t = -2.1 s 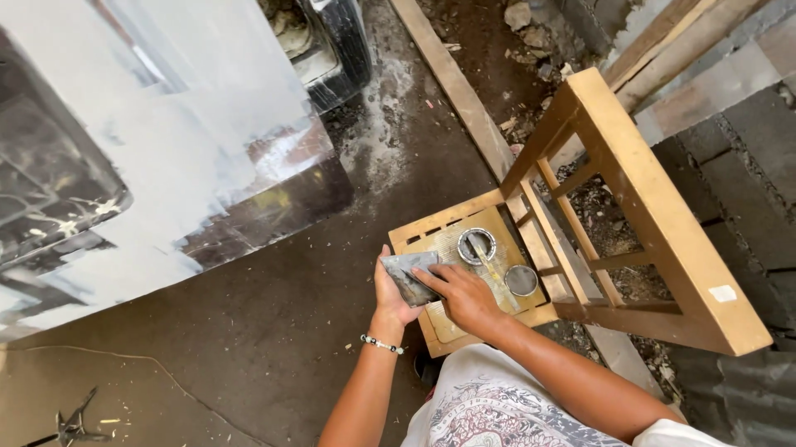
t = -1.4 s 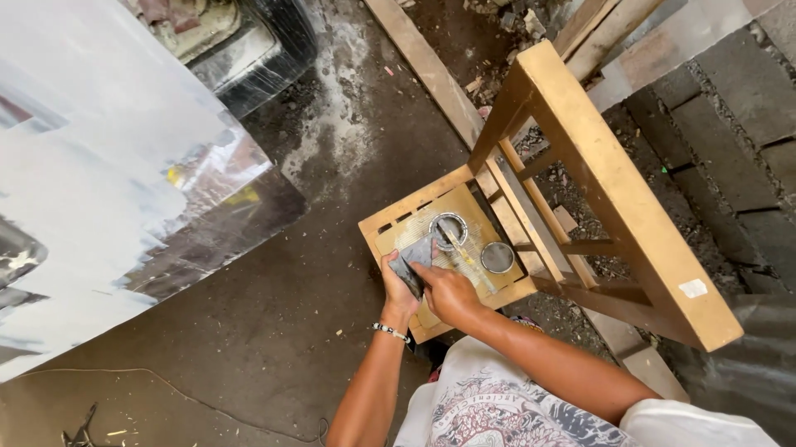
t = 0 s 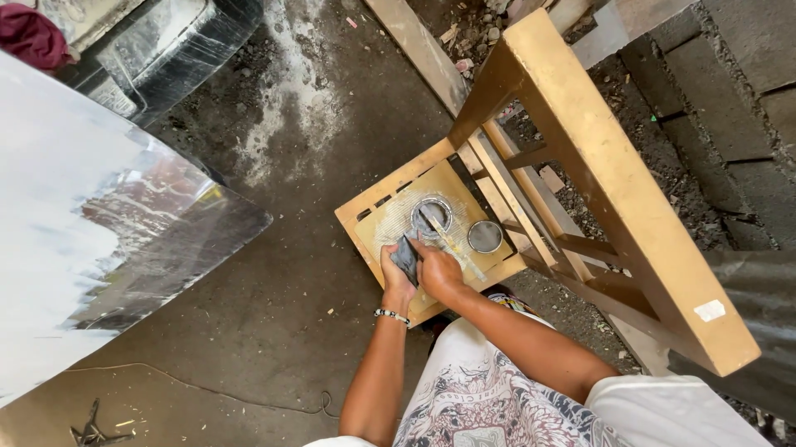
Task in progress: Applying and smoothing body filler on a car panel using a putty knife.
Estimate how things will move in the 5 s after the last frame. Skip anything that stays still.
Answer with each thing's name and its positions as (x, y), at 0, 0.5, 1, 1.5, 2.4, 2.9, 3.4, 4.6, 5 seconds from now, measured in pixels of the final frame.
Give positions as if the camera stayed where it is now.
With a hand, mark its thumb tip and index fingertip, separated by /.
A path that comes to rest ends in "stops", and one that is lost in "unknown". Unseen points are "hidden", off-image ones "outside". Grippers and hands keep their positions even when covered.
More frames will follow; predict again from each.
metal putty scraper with filler smears: (403, 258) (407, 250) (409, 261) (394, 283) (378, 320) (388, 327) (387, 329) (399, 328) (395, 332)
metal putty scraper: hidden (420, 247) (428, 244) (440, 249) (389, 326) (390, 341) (389, 344) (398, 336) (393, 354)
left hand: (393, 244)/(414, 236) (400, 238)/(417, 228) (397, 247)/(414, 231) (371, 271)/(398, 251) (361, 301)/(378, 275) (375, 310)/(393, 283) (375, 312)/(393, 286) (386, 295)/(401, 287) (387, 309)/(399, 283)
right hand: (421, 264)/(411, 238) (424, 248)/(419, 228) (432, 238)/(439, 228) (439, 239)/(461, 233) (391, 327)/(389, 306) (401, 342)/(389, 308) (400, 346)/(386, 314) (400, 341)/(390, 307) (397, 350)/(384, 317)

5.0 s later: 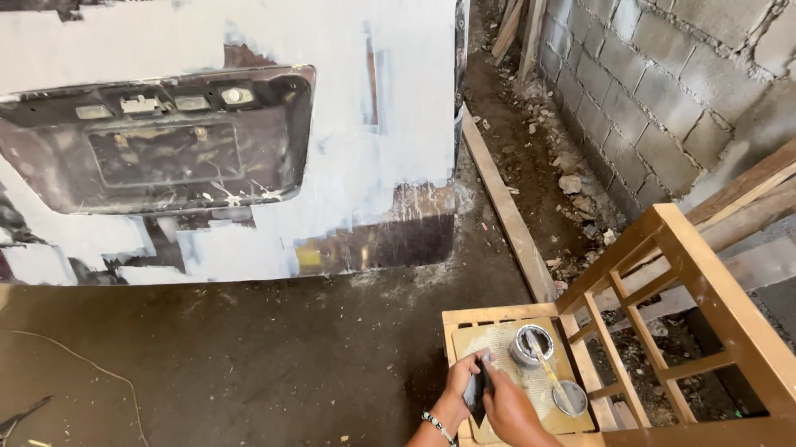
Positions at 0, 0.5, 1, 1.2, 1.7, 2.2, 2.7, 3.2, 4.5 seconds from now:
metal putty scraper with filler smears: (471, 391) (468, 396) (480, 381) (488, 379) (473, 362) (471, 371) (470, 375) (452, 358) (468, 335)
metal putty scraper: (481, 389) (477, 392) (514, 377) (522, 375) (487, 380) (482, 371) (484, 367) (476, 362) (508, 376)
left hand: (477, 363)/(492, 350) (471, 368)/(485, 347) (467, 361)/(471, 333) (479, 365)/(471, 341) (475, 331)/(481, 329) (474, 348)/(483, 337) (474, 359)/(486, 356) (444, 347)/(449, 353) (458, 322)/(468, 331)
right hand: (487, 386)/(489, 352) (485, 385)/(483, 347) (512, 367)/(509, 367) (518, 364)/(514, 369) (485, 383)/(483, 369) (484, 373)/(487, 346) (485, 373)/(484, 347) (485, 357)/(478, 362) (516, 349)/(498, 358)

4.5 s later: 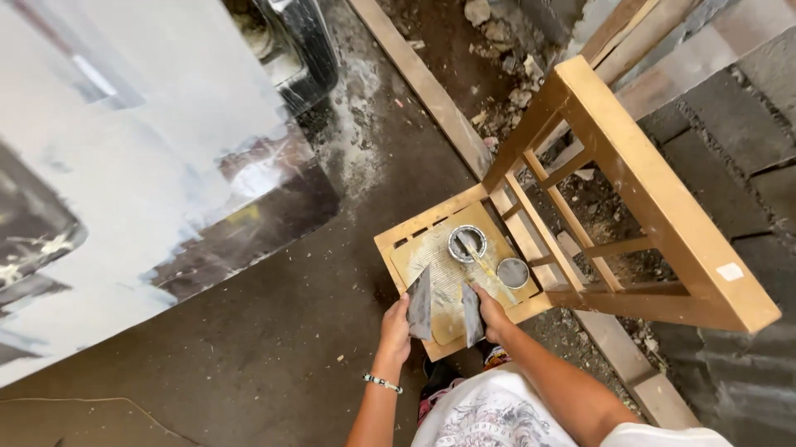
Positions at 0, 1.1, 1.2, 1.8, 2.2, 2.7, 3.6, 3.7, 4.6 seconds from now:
metal putty scraper with filler smears: (419, 304) (436, 276) (438, 277) (439, 270) (437, 269) (443, 265) (444, 266) (443, 267) (448, 262)
metal putty scraper: (473, 314) (503, 292) (498, 290) (514, 301) (516, 326) (491, 294) (512, 309) (516, 316) (486, 320)
wooden stirring stick: (485, 267) (499, 245) (494, 242) (504, 251) (482, 276) (485, 247) (488, 256) (485, 264) (501, 244)
left hand: (404, 296)/(418, 297) (421, 263)/(424, 266) (422, 263)/(423, 265) (423, 260)/(424, 261) (421, 259)/(424, 260) (425, 256)/(426, 256) (427, 257)/(426, 255) (426, 258)/(426, 257) (426, 252)/(433, 251)
right hand: (474, 285)/(460, 298) (507, 250)/(505, 249) (498, 250)/(497, 244) (510, 254)/(504, 250) (495, 298)/(486, 291) (488, 253)/(485, 249) (501, 269)/(495, 259) (498, 279)/(490, 268) (492, 303)/(485, 301)

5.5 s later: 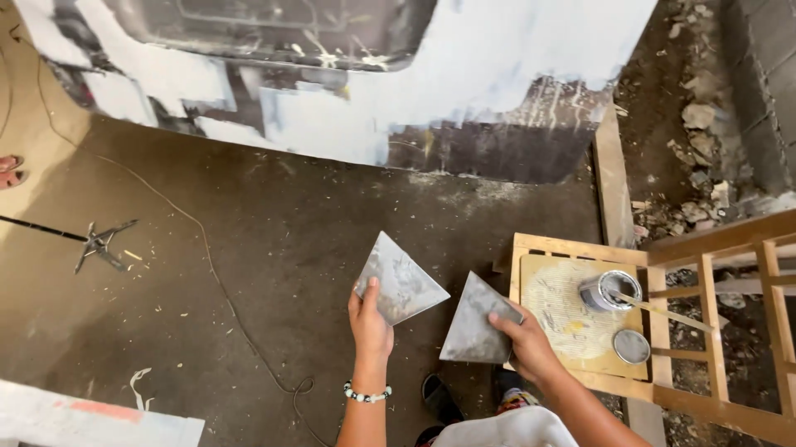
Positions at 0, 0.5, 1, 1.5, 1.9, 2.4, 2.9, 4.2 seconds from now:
metal putty scraper with filler smears: (398, 282) (359, 242) (377, 156) (343, 94) (325, 41) outside outside outside
metal putty scraper: (478, 325) (427, 268) (407, 165) (361, 56) (404, 64) outside outside outside
left hand: (370, 280)/(373, 268) (338, 254)/(354, 275) (382, 166)/(375, 142) (315, 86)/(330, 83) (302, 40)/(312, 32) outside outside (314, 5)/outside
right hand: (492, 315)/(483, 303) (436, 259)/(431, 249) (412, 156)/(407, 144) (367, 68)/(356, 49) (416, 47)/(418, 48) outside outside outside

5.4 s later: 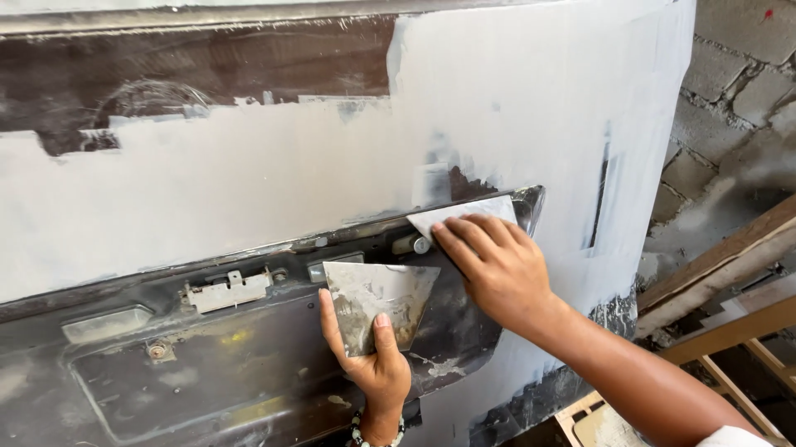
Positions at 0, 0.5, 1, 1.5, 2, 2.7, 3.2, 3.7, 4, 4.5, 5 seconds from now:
metal putty scraper: (463, 220) (484, 186) (490, 190) (481, 202) (477, 180) (473, 178) (464, 222) (463, 189) (452, 222) (479, 178) (469, 207)
left hand: (379, 319)/(323, 294) (382, 322)/(327, 297) (381, 325)/(327, 296) (381, 325)/(326, 297) (380, 328)/(326, 299) stops
right hand: (460, 252)/(437, 222) (476, 227)/(453, 187) (493, 223)/(474, 190) (477, 231)/(467, 204) (458, 213)/(447, 183) (469, 212)/(448, 177) (457, 257)/(442, 228) (454, 229)/(431, 187) (453, 257)/(421, 225) (463, 209)/(446, 172) (469, 240)/(445, 206)

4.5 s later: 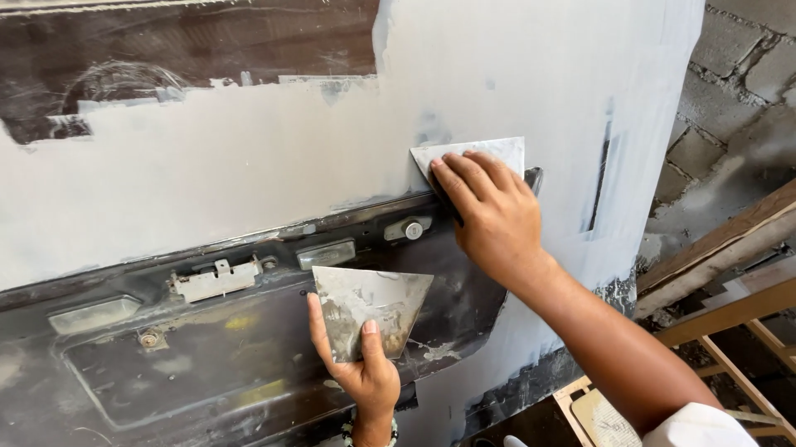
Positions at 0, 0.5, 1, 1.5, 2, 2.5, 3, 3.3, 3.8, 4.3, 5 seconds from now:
metal putty scraper with filler smears: (369, 308) (372, 304) (367, 305) (371, 306) (365, 317) (366, 331) (360, 328) (340, 335) (328, 334) (332, 333) (343, 321)
metal putty scraper: (470, 164) (461, 194) (448, 181) (450, 257) (447, 348) (430, 325) (371, 230) (355, 231) (360, 229) (391, 223) (426, 222)
left hand: (368, 326)/(312, 300) (371, 324)/(315, 298) (367, 324)/(311, 296) (368, 325)/(313, 293) (351, 333)/(309, 285) (374, 353)/(335, 336) (354, 354)/(319, 320) (334, 361)/(298, 327) (322, 359)/(288, 324) (324, 357)/(288, 323) (331, 346)/(296, 308)
right hand: (455, 196)/(436, 158) (461, 228)/(435, 193) (439, 219)/(416, 181) (484, 293)/(447, 255) (461, 353)/(438, 332) (440, 322)/(418, 297) (398, 263)/(351, 227) (359, 260)/(323, 231) (368, 278)/(321, 236) (394, 267)/(358, 231) (427, 263)/(397, 229)

